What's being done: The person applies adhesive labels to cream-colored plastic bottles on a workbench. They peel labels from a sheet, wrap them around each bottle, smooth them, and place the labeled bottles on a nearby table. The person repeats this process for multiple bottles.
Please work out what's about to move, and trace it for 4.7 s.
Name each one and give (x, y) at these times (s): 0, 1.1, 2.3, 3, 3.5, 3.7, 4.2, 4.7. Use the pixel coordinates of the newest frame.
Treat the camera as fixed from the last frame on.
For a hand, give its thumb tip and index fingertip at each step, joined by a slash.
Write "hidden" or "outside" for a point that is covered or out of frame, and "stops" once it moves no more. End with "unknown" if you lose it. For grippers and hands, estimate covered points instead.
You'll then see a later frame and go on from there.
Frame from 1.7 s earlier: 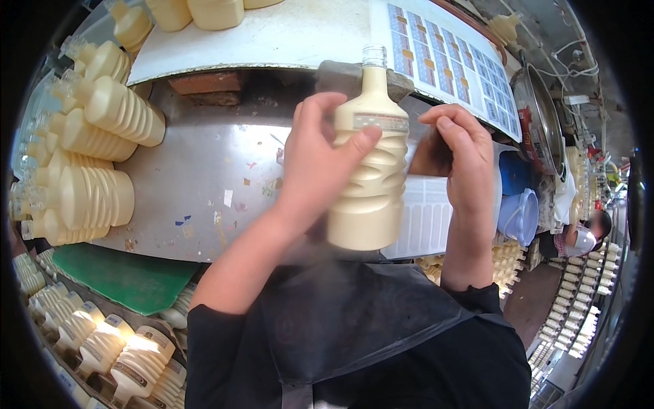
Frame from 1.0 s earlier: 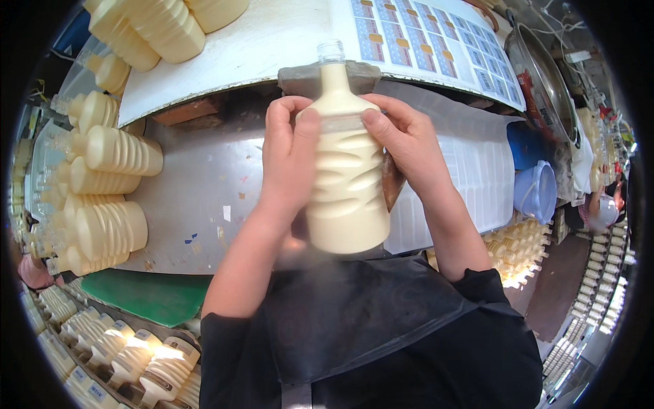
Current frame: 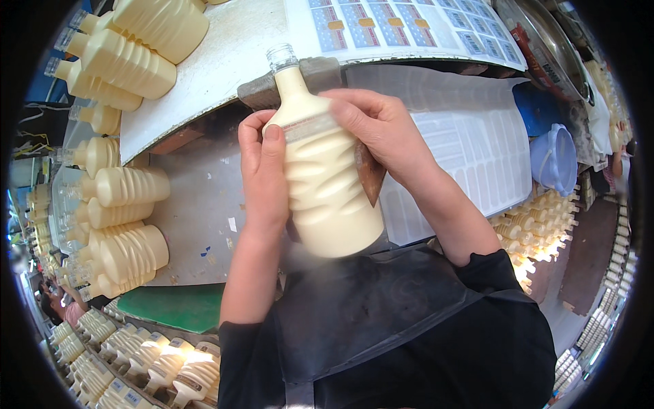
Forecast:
cream ribbed bottle: (323, 169) (325, 169) (322, 188) (332, 165) (327, 184) (328, 194) (318, 167) (320, 166)
brown flat scraper: (370, 176) (373, 157) (274, 123) (372, 109) (397, 93) (407, 88) (429, 75) (403, 159)
left hand: (264, 123)/(276, 114) (292, 123)/(283, 108) (220, 136)/(286, 96) (276, 127)/(281, 102) (304, 143)/(283, 102) (311, 166)/(269, 115) (315, 191)/(261, 137) (313, 192)/(262, 148)
right hand: (332, 104)/(320, 102) (351, 91)/(332, 98) (290, 134)/(284, 116) (376, 92)/(377, 77) (275, 105)/(281, 80) (280, 103)/(285, 82) (437, 52)/(430, 46) (398, 130)/(380, 114)

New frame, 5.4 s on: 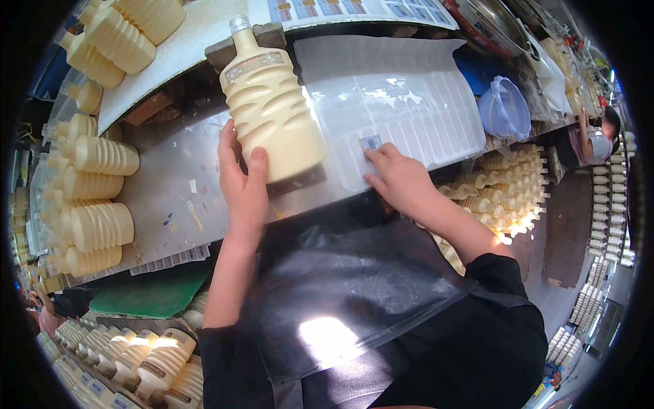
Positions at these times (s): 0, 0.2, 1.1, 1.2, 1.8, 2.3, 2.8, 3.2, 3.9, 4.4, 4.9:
brown flat scraper: (379, 190) (386, 210) (406, 204) (404, 203) (373, 194) (357, 201) (343, 211) (332, 218) (339, 185) stops
small barcode label: (371, 143) (372, 146) (392, 169) (384, 169) (314, 160) (309, 171) (291, 141) (290, 154) stops
left hand: (261, 146)/(231, 120) (262, 153)/(233, 127) (272, 170)/(248, 143) (271, 171)/(248, 143) (298, 169)/(288, 153) (296, 181)/(286, 174) (270, 150)/(243, 128) (274, 146)/(244, 127) (283, 155)/(243, 127) (274, 153)/(244, 125) (280, 157)/(244, 125)
right hand: (374, 180)/(372, 155) (381, 189)/(378, 159) (394, 181)/(396, 173) (387, 170)/(388, 166) (326, 147)/(321, 158) (311, 154)/(311, 164) (304, 171)/(294, 163) (300, 182)/(301, 163) (298, 143)/(321, 109) (300, 138)/(319, 109) (300, 144)/(318, 115)

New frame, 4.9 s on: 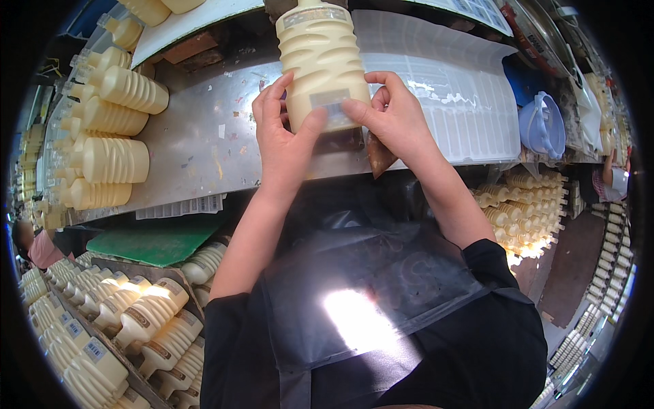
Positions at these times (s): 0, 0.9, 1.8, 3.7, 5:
brown flat scraper: (379, 155) (380, 155) (358, 92) hidden hidden
left hand: (323, 113)/(290, 75) (334, 114)/(289, 77) (334, 116)/(291, 77) (310, 101)/(290, 82) (272, 87)/(272, 86)
right hand: (345, 104)/(366, 82) (344, 104)/(368, 84) (362, 92)/(358, 68) (368, 106)/(360, 88) (320, 157)/(309, 149)

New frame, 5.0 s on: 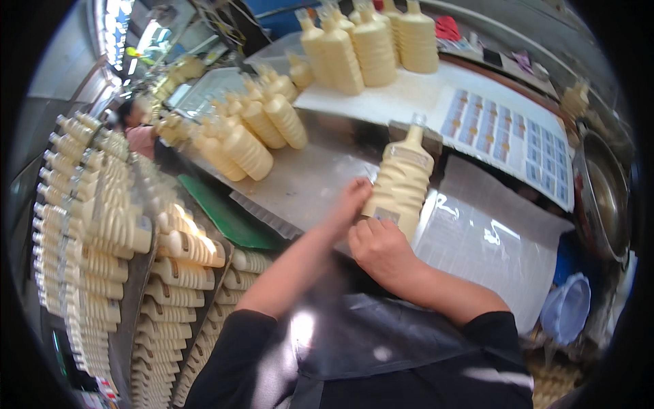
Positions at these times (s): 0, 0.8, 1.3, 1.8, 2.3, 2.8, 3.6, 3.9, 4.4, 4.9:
cream ribbed bottle: (401, 184) (405, 178) (356, 169) (292, 186) (288, 189) (295, 158) (339, 145) (351, 145) (322, 159) (279, 181)
cream ribbed bottle: hidden hidden hidden hidden hidden hidden (87, 306) (87, 306) (87, 306) (84, 322)
left hand: (369, 185)/(372, 183) (411, 147)/(420, 155) (343, 169)/(346, 154) (304, 191)/(288, 184) (272, 232)/(270, 211) (246, 320)/(246, 314) (102, 363)/(107, 364) (74, 320)/(70, 319) (76, 317)/(74, 324) (74, 313)/(73, 324)
right hand: (364, 244)/(361, 235) (378, 233)/(367, 207) (457, 255)/(467, 237) (373, 157)/(356, 140) (298, 170)/(304, 156) (299, 136)/(301, 127) (335, 112)/(339, 103) (339, 116)/(345, 106) (340, 113)/(347, 107) (249, 123)/(267, 108)

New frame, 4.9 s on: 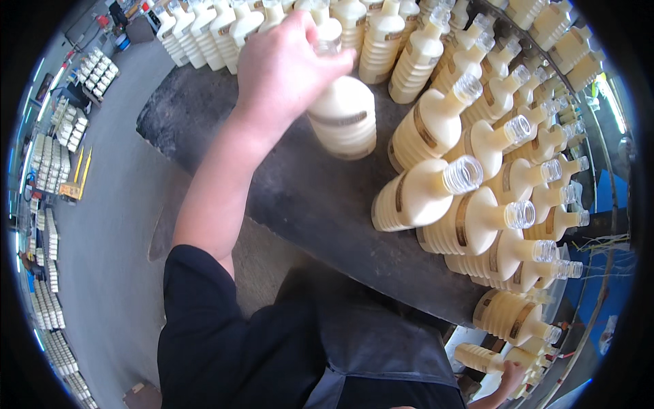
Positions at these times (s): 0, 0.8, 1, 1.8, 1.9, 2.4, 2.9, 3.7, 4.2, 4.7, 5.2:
cream ribbed bottle: (478, 358) (423, 346) (419, 348) (413, 335) (411, 335) (416, 337) (414, 340) (413, 347) (416, 342) (418, 339) (414, 344)
cream ribbed bottle: (342, 115) (330, 75) (354, 69) (366, 85) (366, 85) (366, 85) (366, 85) (366, 85) (366, 85) hidden hidden
cream ribbed bottle: (426, 129) (426, 129) (426, 129) (416, 129) (404, 119) (386, 93) (401, 94) (401, 94) (401, 94) hidden hidden
cream ribbed bottle: (478, 151) (478, 151) (478, 151) (478, 151) (478, 151) (478, 151) (478, 151) (410, 109) (403, 96) hidden hidden
cream ribbed bottle: (460, 222) (460, 222) (460, 222) (460, 222) (460, 222) (460, 222) (460, 222) (460, 222) (460, 222) (415, 204) (425, 166)
left hand: (345, 58)/(305, 52) (339, 32)/(339, 13) (368, 27)/(368, 9) (459, 91)/(459, 73) (442, 75)/(446, 62) (415, 55)/(418, 41) (465, 60)/(469, 32) (466, 81)/(471, 66) (457, 67)/(459, 52) (498, 212)/(518, 197) (508, 159)/(514, 143)
right hand: (508, 364)/(510, 365) (444, 362)/(451, 359) (439, 367)/(447, 362) (430, 358)/(438, 354) (428, 357)/(436, 354) (428, 354)/(436, 351) (425, 355)/(433, 352) (423, 363)/(429, 360) stops

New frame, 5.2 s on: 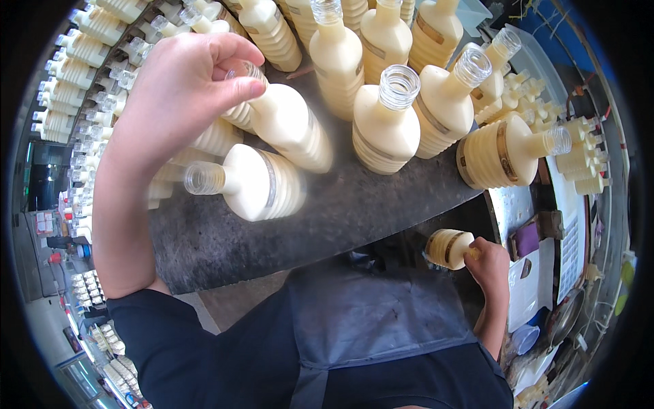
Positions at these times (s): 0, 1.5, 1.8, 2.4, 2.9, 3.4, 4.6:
cream ribbed bottle: (450, 248) (455, 251) (460, 247) (461, 242) (466, 243) (466, 238) (467, 247)
cream ribbed bottle: (291, 125) (281, 76) stops
cream ribbed bottle: (337, 66) (317, 61) (314, 55) (316, 63) stops
cream ribbed bottle: (386, 46) (386, 46) (386, 46) (381, 47) (368, 37) (367, 44) (367, 44)
left hand: (257, 85)/(255, 60) (298, 11)/outside (296, 7)/outside (375, 6)/outside outside outside (495, 31)/(492, 23)
right hand: (469, 255)/(475, 247) (473, 256)/(477, 251) (476, 254)/(480, 248) (478, 249)/(481, 245) (481, 248)/(485, 243) (482, 245)/(486, 242) (483, 255)/(487, 250)

